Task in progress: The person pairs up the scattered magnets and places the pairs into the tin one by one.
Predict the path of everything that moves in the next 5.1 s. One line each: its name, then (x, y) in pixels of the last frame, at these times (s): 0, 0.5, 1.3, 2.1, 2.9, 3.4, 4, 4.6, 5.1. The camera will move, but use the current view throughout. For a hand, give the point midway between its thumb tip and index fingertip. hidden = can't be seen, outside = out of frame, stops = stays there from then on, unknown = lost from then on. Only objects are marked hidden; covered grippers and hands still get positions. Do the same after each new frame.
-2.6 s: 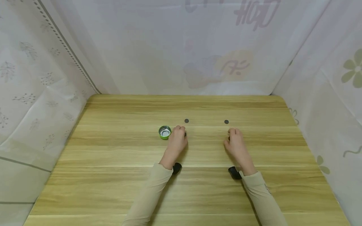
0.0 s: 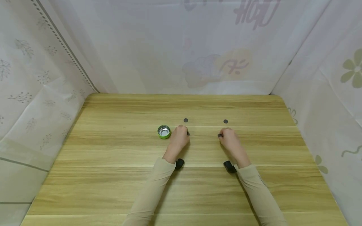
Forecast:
dark round magnet: (188, 134) (189, 134) (192, 134) (194, 135) (198, 136) stops
dark round magnet: (219, 135) (216, 135) (211, 135) (207, 135) (203, 135) stops
left hand: (182, 136) (182, 136) (185, 137) (190, 136) stops
right hand: (216, 137) (213, 136) (208, 137) (203, 137) (199, 137) (199, 137) (198, 137) (197, 136) (194, 136)

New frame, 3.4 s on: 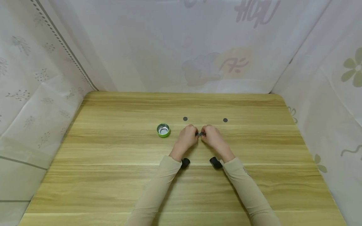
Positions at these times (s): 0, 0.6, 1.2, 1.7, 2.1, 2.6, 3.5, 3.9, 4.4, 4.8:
left hand: (194, 135) (193, 136) (193, 135) (191, 135) (190, 135) (188, 135) (183, 137) (179, 138) (173, 141) (166, 142)

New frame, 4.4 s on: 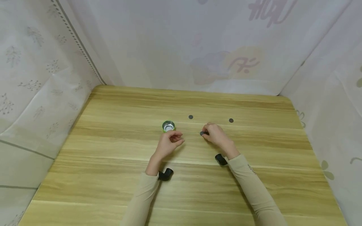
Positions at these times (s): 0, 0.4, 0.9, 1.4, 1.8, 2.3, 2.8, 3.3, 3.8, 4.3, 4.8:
dark round magnet: (202, 133) (202, 133) (202, 133) (202, 133) (202, 133) (202, 133) (201, 132) (200, 130) (197, 128) (193, 126) (189, 126)
dark round magnet: (205, 133) (206, 133) (206, 133) (206, 133) (206, 133) (206, 133) (205, 132) (204, 130) (201, 128) (197, 127) (193, 126)
left hand: (178, 139) (171, 140) (163, 136) (158, 131) (160, 127) (162, 127) unknown
right hand: (198, 135) (198, 135) (198, 135) (198, 135) (198, 135) (199, 135) (199, 135) (197, 133) (194, 130) (190, 129) (186, 128)

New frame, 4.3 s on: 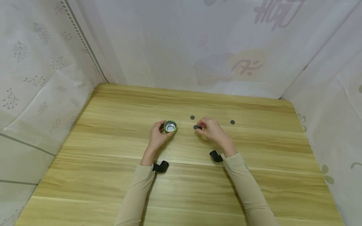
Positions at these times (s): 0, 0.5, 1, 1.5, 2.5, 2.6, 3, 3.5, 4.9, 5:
dark round magnet: (195, 127) (191, 126) (186, 124) (181, 123) (171, 124) (170, 124) (168, 124) (166, 125) (167, 128) (168, 128)
dark round magnet: (199, 127) (195, 126) (190, 124) (185, 123) (175, 124) (174, 124) (172, 124) (170, 125) (169, 125) hidden
right hand: (192, 129) (188, 128) (183, 126) (178, 125) (167, 125) (167, 125) (164, 125) stops

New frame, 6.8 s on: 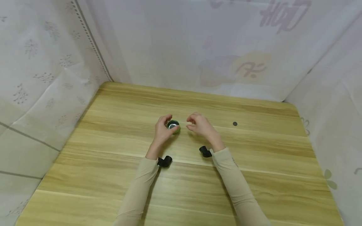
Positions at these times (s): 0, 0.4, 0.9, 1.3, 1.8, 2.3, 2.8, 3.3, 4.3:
left hand: (170, 121) (174, 118) (180, 116) (186, 115) (190, 115) (192, 115) (192, 116) (193, 117) (194, 121)
right hand: (182, 125) (187, 125) (195, 125) (201, 126) (208, 126) (215, 126) (227, 123) (232, 122) (225, 125)

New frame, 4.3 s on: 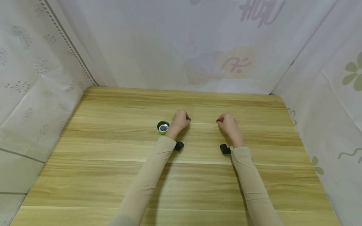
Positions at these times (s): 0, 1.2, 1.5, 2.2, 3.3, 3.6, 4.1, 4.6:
dark round magnet: (189, 119) (194, 121) (195, 121) (197, 122) stops
dark round magnet: (218, 121) (213, 121) (211, 121) (207, 122) (204, 122) stops
left hand: (184, 120) (188, 122) (190, 122) (193, 122) (196, 123) (196, 123) stops
right hand: (214, 121) (208, 122) (206, 122) (202, 123) (200, 124) (199, 123) stops

